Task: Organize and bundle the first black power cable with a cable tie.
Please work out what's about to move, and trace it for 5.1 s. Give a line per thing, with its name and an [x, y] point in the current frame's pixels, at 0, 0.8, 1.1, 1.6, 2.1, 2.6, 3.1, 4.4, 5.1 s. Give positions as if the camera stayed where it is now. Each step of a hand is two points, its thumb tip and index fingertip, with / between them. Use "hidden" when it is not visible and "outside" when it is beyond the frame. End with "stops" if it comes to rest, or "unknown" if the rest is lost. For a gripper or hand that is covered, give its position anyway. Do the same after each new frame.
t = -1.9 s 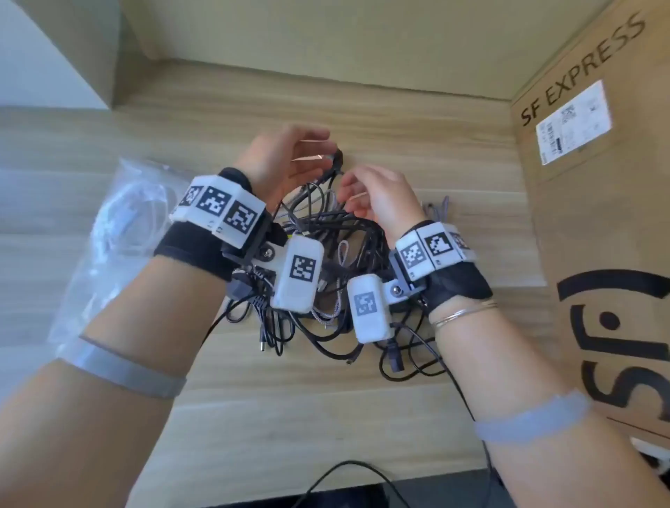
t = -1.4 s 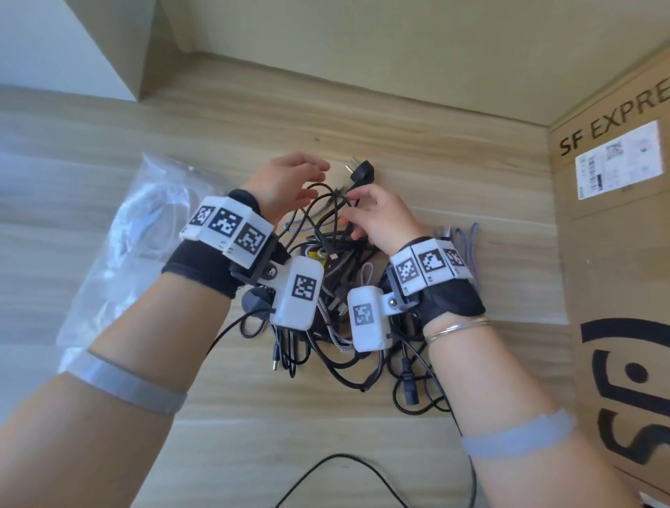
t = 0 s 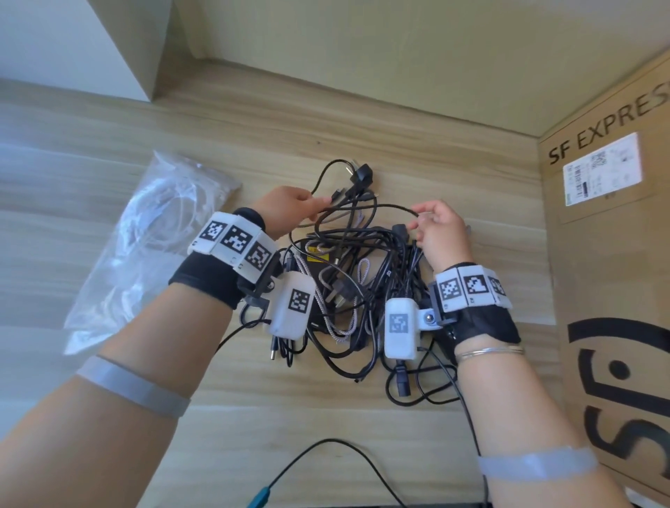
thin black power cable: [361, 204] [335, 178] [351, 200] [352, 214] [321, 205] [314, 192] [329, 197] [339, 183] [300, 168]
left hand: [330, 196]/[314, 220] [321, 188]/[337, 195] [310, 171]/[339, 191] [323, 190]/[307, 213] [325, 187]/[314, 150] [320, 158]/[312, 147] [332, 200]/[330, 202] [352, 203]/[337, 207] [322, 161]/[302, 194]
right hand: [422, 217]/[407, 214] [356, 222]/[352, 187] [397, 211]/[375, 215] [408, 220]/[383, 210] [337, 213]/[330, 213] [326, 219]/[345, 217] [377, 237]/[351, 229] [356, 171]/[352, 175] [326, 212]/[317, 233]

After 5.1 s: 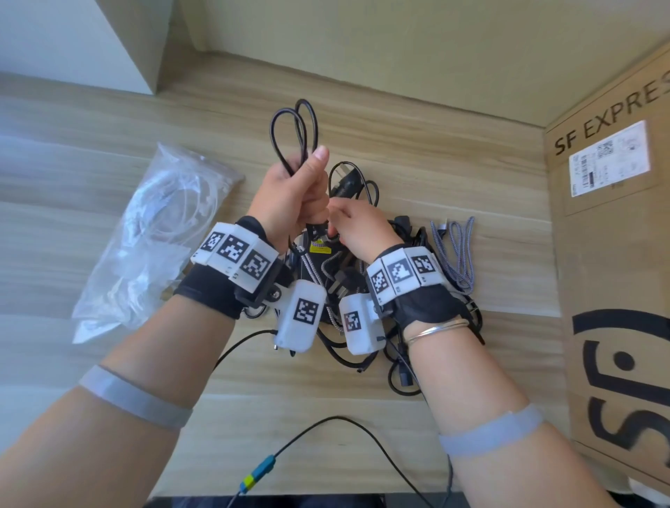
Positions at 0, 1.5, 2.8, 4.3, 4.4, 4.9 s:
thin black power cable: [301, 157] [328, 179] [266, 175] [162, 236] [165, 237] [186, 229]
white cable tie: hidden hidden hidden [230, 283] [229, 255] [233, 231]
left hand: [324, 150]/[304, 183] [340, 191]/[345, 209] [289, 183]/[299, 191] [185, 238]/[183, 253] [186, 239]/[184, 254] [212, 215]/[217, 239]
right hand: [328, 203]/[319, 223] [362, 196]/[353, 192] [276, 174]/[284, 181] [235, 232]/[228, 241] [246, 231]/[242, 241] [241, 227]/[234, 231]

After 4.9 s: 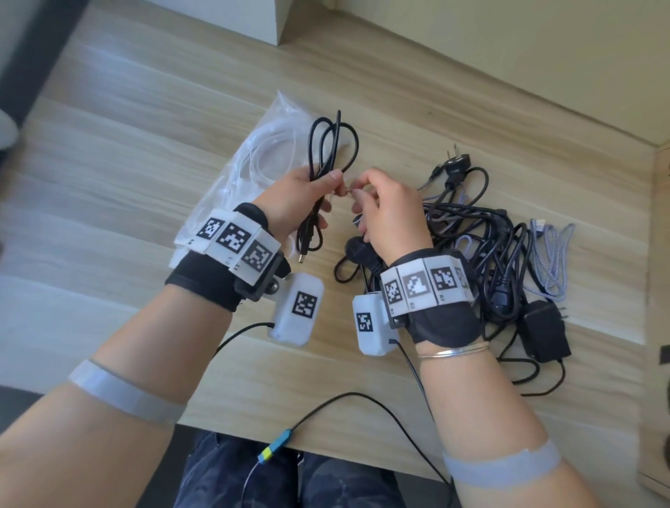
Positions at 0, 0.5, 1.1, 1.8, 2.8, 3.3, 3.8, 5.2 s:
thin black power cable: [322, 176] [342, 185] [350, 173] [344, 200] [337, 211] [337, 211] [337, 211] [354, 195]
white cable tie: [349, 191] [370, 209] [339, 176] [344, 182] [355, 188] [355, 190] [353, 190] [376, 193]
left hand: [338, 169]/[342, 193] [347, 188]/[346, 202] [338, 198]/[334, 193] [330, 196]/[336, 183] [349, 182]/[342, 188] [349, 182]/[341, 188] [349, 185]/[340, 198] [351, 196]/[346, 194]
right hand: [357, 188]/[349, 190] [394, 185]/[392, 188] [354, 189]/[355, 189] [357, 194]/[355, 196] [362, 195]/[359, 196] [363, 195]/[360, 196] [360, 196]/[357, 198] [411, 190]/[411, 209]

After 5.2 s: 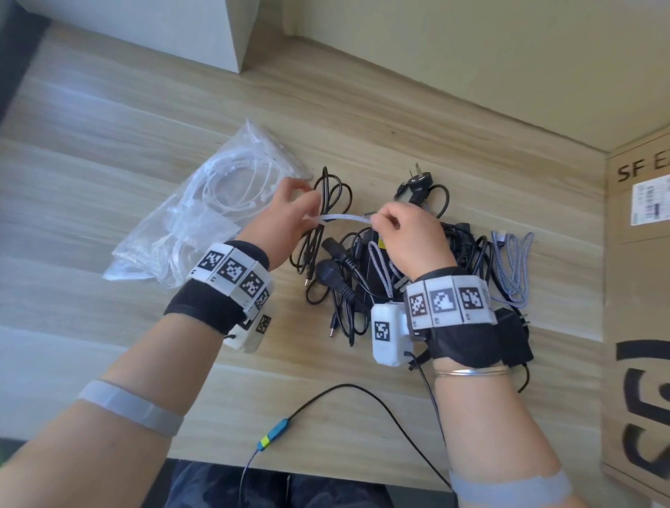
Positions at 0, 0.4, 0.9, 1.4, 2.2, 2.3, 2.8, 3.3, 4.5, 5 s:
thin black power cable: [318, 222] [330, 211] [334, 209] [335, 178] [363, 175] [370, 178] [380, 179] [381, 181] [387, 195] [394, 192]
white cable tie: [341, 218] [332, 212] [329, 220] [341, 188] [357, 191] [367, 194] [371, 198] [374, 194] [379, 210] [385, 202]
left hand: [317, 221]/[313, 219] [326, 216]/[323, 215] [320, 214]/[324, 212] [323, 184]/[321, 187] [344, 190]/[347, 187] [328, 187]/[351, 174] [358, 188]/[369, 185] [361, 178]/[361, 185] [378, 195]/[370, 198] [374, 182]/[378, 173]
right hand: [373, 214]/[375, 231] [329, 210]/[335, 220] [336, 218]/[344, 231] [364, 187]/[365, 196] [347, 198]/[352, 200] [359, 199]/[363, 195] [368, 198]/[375, 188] [369, 203]/[376, 190] [370, 218]/[376, 199] [379, 213]/[387, 191]

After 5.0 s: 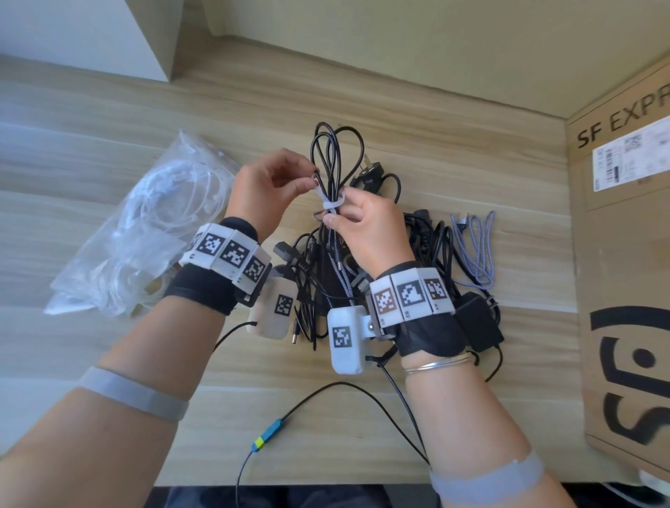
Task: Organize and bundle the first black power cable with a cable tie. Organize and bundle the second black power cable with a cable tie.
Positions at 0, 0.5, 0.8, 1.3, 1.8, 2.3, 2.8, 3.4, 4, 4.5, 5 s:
thin black power cable: [333, 189] [346, 185] [336, 176] [337, 159] [346, 160] [307, 138] [270, 91] [254, 97] [254, 96] stops
white cable tie: [329, 200] [343, 202] [336, 191] [340, 175] [353, 175] [307, 150] [262, 100] [253, 104] [252, 103] [259, 107] [259, 107]
left hand: [313, 181]/[314, 171] [336, 192]/[331, 181] [360, 193]/[350, 175] [339, 170]/[347, 180] [359, 178]/[365, 177] [307, 148]/[313, 145] [250, 112]/[263, 84] [248, 137]/[242, 93] [252, 124]/[243, 87] [274, 110]/[276, 85] [332, 151]/[335, 138]
right hand: [323, 212]/[332, 187] [326, 210]/[352, 217] [344, 198]/[334, 181] [354, 203]/[364, 224] [379, 192]/[370, 197] [321, 166]/[307, 155] [266, 121]/[257, 107] [267, 124]/[249, 105] [267, 113]/[260, 100] [280, 105]/[269, 97] [333, 155]/[317, 153]

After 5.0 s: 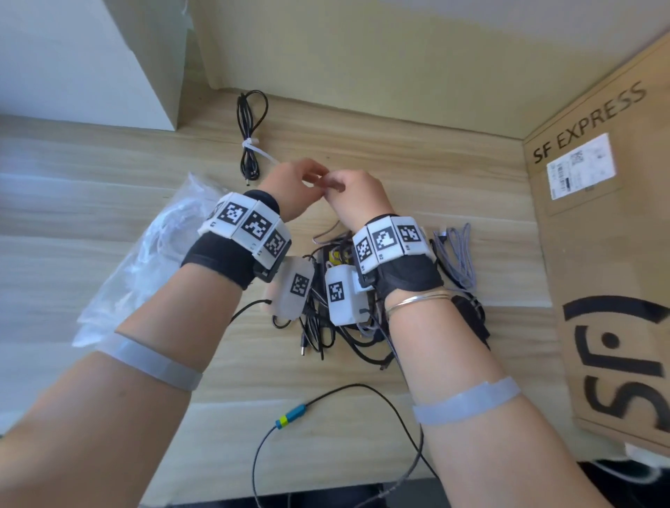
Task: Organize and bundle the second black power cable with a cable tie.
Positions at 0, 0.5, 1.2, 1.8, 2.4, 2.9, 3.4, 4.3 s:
thick black power cable with plug: [362, 206] [362, 206] [367, 236] [365, 236] [371, 235] [402, 213] [382, 220] [407, 209]
left hand: [326, 182]/[326, 170] [350, 233]/[350, 218] [343, 237]/[351, 224] [371, 199]/[373, 207] [381, 179]/[375, 194] [425, 237]/[404, 235] [392, 215]/[392, 221] [435, 234]/[419, 219]
right hand: [326, 185]/[312, 183] [369, 242]/[353, 238] [391, 247]/[387, 227] [401, 235]/[395, 229] [414, 229]/[408, 235] [424, 193]/[418, 201] [419, 227]/[419, 225] [438, 195]/[435, 201]

